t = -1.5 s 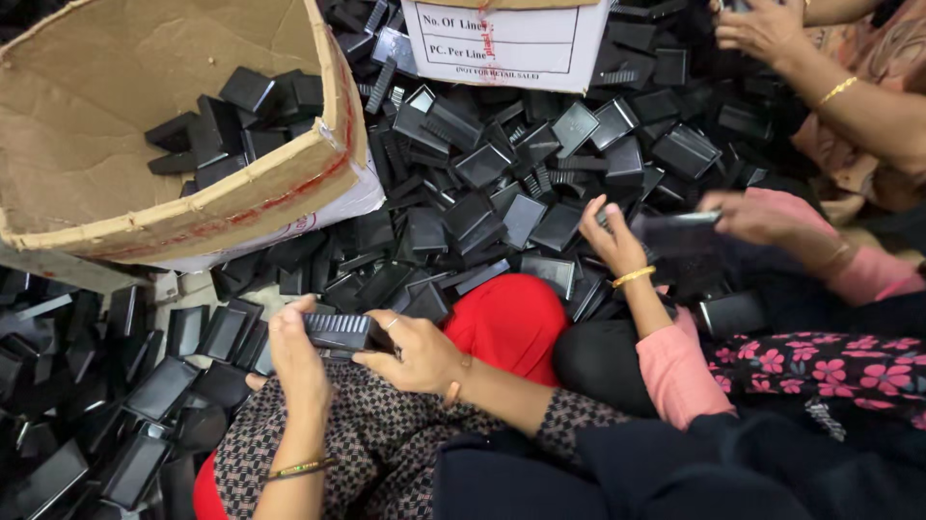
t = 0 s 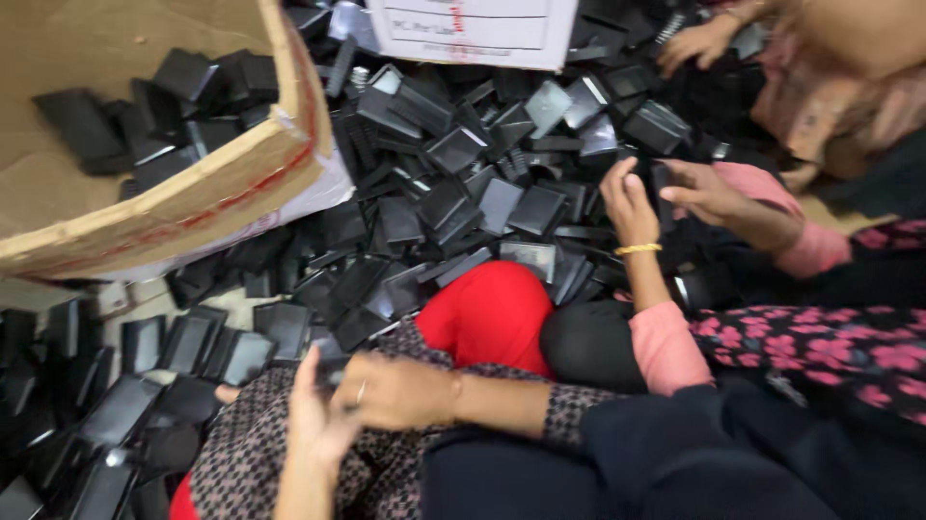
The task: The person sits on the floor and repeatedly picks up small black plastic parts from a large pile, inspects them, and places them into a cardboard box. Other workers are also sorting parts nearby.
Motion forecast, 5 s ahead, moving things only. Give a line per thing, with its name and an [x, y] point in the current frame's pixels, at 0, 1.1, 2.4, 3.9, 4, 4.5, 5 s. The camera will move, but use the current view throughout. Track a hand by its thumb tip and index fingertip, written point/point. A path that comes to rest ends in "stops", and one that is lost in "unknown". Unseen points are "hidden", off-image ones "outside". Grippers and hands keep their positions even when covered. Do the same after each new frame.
black plastic case: [333, 370] [328, 351] [55, 87] [87, 148] stops
black plastic case: hidden hidden hidden [369, 416] [369, 410] [354, 381] [335, 400]
black plastic case lid: hidden hidden hidden [379, 353] [357, 350] [356, 376] [335, 400]
left hand: [315, 349]/[345, 347] [331, 349]/[355, 328] [190, 156]/[34, 103] [331, 387]/[354, 377] [341, 377]/[346, 379] [252, 410]/[312, 362] [272, 421]/[280, 378]
right hand: [357, 402]/[338, 384] [402, 404]/[402, 344] [454, 225]/[475, 204] [407, 350]/[400, 317] [376, 380]/[373, 347] [359, 463]/[346, 394] [339, 484]/[322, 415]

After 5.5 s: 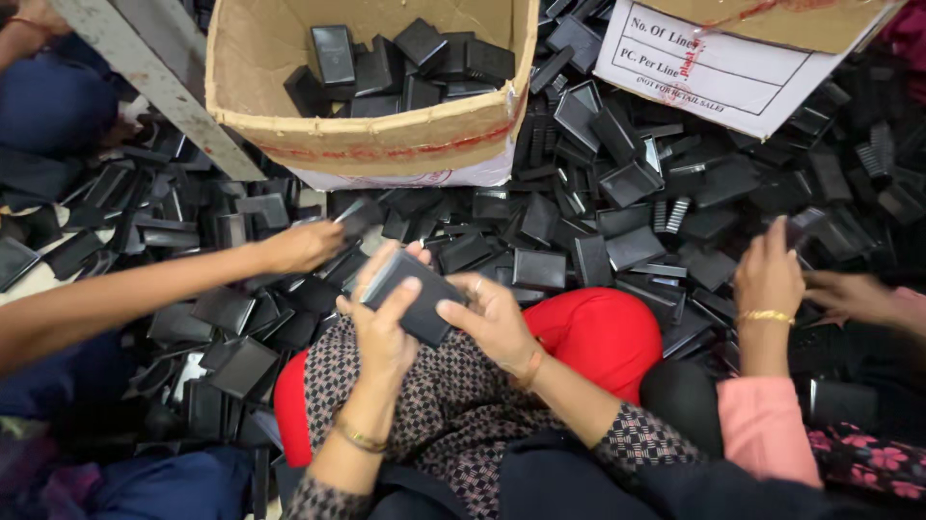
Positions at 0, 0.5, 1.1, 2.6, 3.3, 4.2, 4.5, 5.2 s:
black plastic case: [412, 296] [373, 85] hidden hidden hidden hidden hidden hidden
black plastic case lid: [412, 296] [373, 85] hidden hidden hidden hidden hidden hidden
black plastic case: hidden hidden [417, 309] [433, 295] outside hidden hidden hidden
black plastic case: hidden hidden hidden hidden hidden [427, 318] [369, 287] [409, 311]
left hand: [412, 281]/[395, 242] [359, 308]/[363, 305] [390, 290]/[409, 269] [369, 249]/[423, 239] [262, 212]/[307, 178] [432, 271]/[447, 268] [350, 247]/[363, 241] [410, 265]/[423, 271]
right hand: [441, 303]/[437, 278] [518, 254]/[518, 245] [408, 321]/[410, 272] [442, 328]/[442, 284] [408, 57]/outside [455, 271]/[432, 261] [440, 246]/[441, 223] [496, 268]/[492, 264]

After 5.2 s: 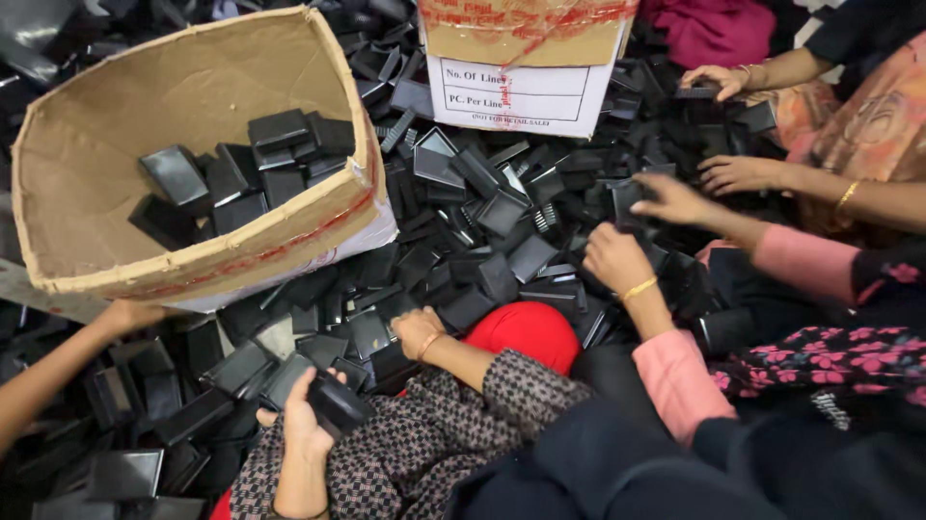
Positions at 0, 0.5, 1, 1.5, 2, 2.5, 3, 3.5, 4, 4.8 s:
black plastic case: [337, 404] [374, 401] [349, 369] [343, 365] [342, 343] [249, 121] stops
black plastic case lid: hidden [357, 345] [352, 363] [343, 365] [342, 343] [249, 121] stops
black plastic case: hidden hidden hidden hidden hidden hidden [327, 366] [339, 394] [351, 355] [310, 370]
left hand: [311, 368]/[328, 368] [353, 357]/[363, 350] [283, 349]/[329, 330] [342, 339]/[322, 307] [364, 354]/[353, 348] [429, 446]/[424, 416] [303, 345]/[328, 336] [320, 361]/[328, 357] [278, 351]/[326, 328] [294, 359]/[271, 322]
right hand: [403, 337]/[399, 333] [402, 333]/[395, 331] [385, 388]/[379, 345] [388, 351]/[369, 338] [370, 342]/[361, 317] [368, 259]/[365, 230] [348, 384]/[347, 368] [393, 324]/[394, 306] [357, 381]/[360, 332] [334, 362]/[328, 359]

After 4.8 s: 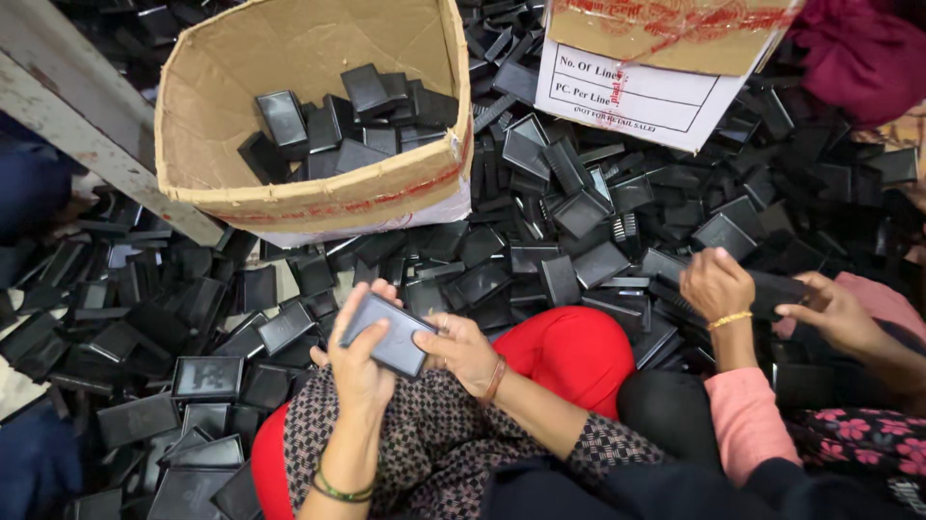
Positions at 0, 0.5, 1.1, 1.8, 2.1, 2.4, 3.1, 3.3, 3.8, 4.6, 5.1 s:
black plastic case: [388, 334] [344, 75] [344, 75] hidden hidden hidden hidden hidden hidden hidden hidden
black plastic case: hidden hidden [361, 320] [408, 309] [379, 326] [369, 345] [422, 98] [362, 132] stops
black plastic case: hidden hidden hidden hidden hidden hidden hidden hidden [361, 297] [370, 280] [357, 309]
left hand: [381, 322]/[364, 283] [346, 313]/[354, 308] [380, 308]/[342, 278] [390, 292]/[403, 294] [344, 293]/[378, 287] [325, 307]/[365, 305] [292, 288]/[317, 285] [289, 299]/[314, 293] [361, 279]/[343, 275] [362, 279]/[373, 273] [310, 280]/[355, 271]
right hand: [413, 332]/[406, 327] [431, 253]/[435, 245] [387, 256]/[396, 241] [432, 346]/[446, 280] [416, 349]/[420, 306] [397, 387]/[402, 337] [393, 129]/[407, 94] [370, 279]/[372, 249] [382, 305]/[380, 290] [377, 301]/[388, 259] [358, 342]/[359, 299]

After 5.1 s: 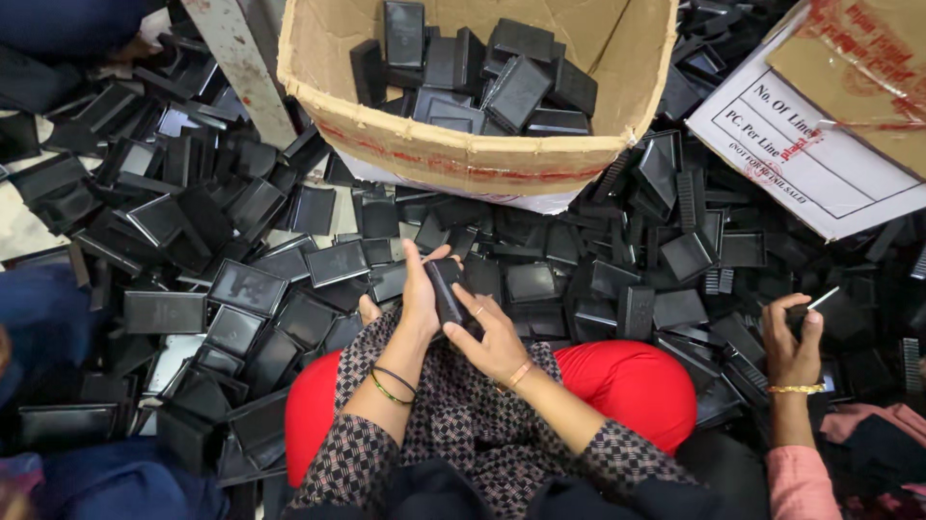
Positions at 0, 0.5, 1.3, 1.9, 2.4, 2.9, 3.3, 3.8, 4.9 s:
black plastic case: [449, 293] [470, 258] hidden hidden hidden hidden hidden hidden hidden
black plastic case: hidden hidden hidden [463, 322] [480, 275] [449, 296] [575, 105] [557, 90] [557, 90]
left hand: [404, 242]/[450, 246] [375, 248]/[416, 243] [460, 257]/[461, 262] [474, 278]/[481, 279] [457, 250]/[471, 260] [405, 246]/[452, 260] [338, 251]/[375, 241] [338, 248]/[360, 243] [420, 230]/[407, 233]
right hand: [448, 333]/[460, 287] [492, 291]/[504, 252] [525, 240]/[534, 236] [561, 265]/[579, 244] [480, 288]/[492, 250] [454, 328]/[462, 284] [565, 158]/[610, 120] [408, 291]/[420, 232] [444, 260]/[460, 233]

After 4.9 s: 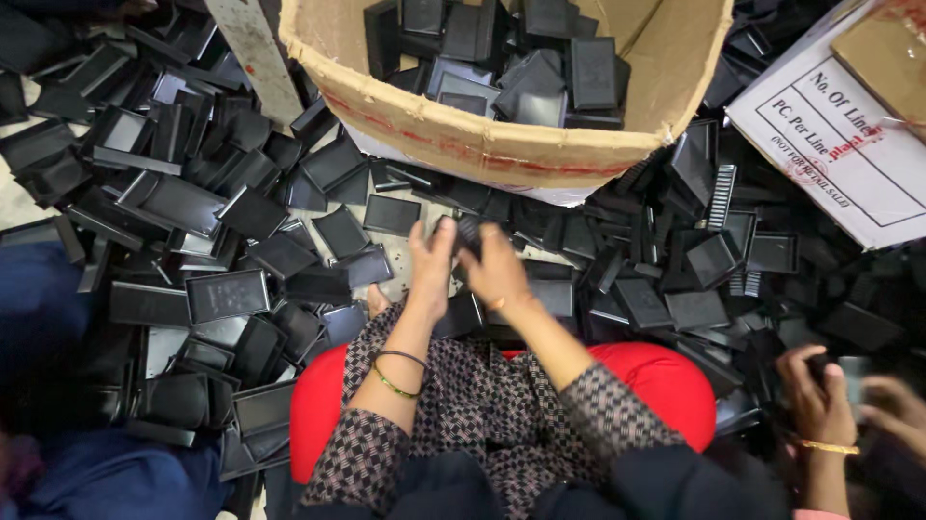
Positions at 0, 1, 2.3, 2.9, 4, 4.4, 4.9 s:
black plastic case: [460, 240] [448, 258] [420, 250] [456, 290] [455, 264] hidden hidden
black plastic case lid: hidden hidden hidden [493, 263] [455, 264] hidden hidden
left hand: [435, 222]/[419, 222] [406, 225]/[442, 229] [431, 225]/[394, 223] [451, 240]/[461, 251] [453, 247]/[451, 217] [359, 232]/[393, 221] [426, 221]/[412, 215]
right hand: [458, 255]/[476, 226] [448, 274]/[455, 252] [449, 265]/[451, 259] [510, 251]/[501, 248] [468, 276]/[469, 254] [607, 87]/[625, 93] [475, 262]/[478, 262]

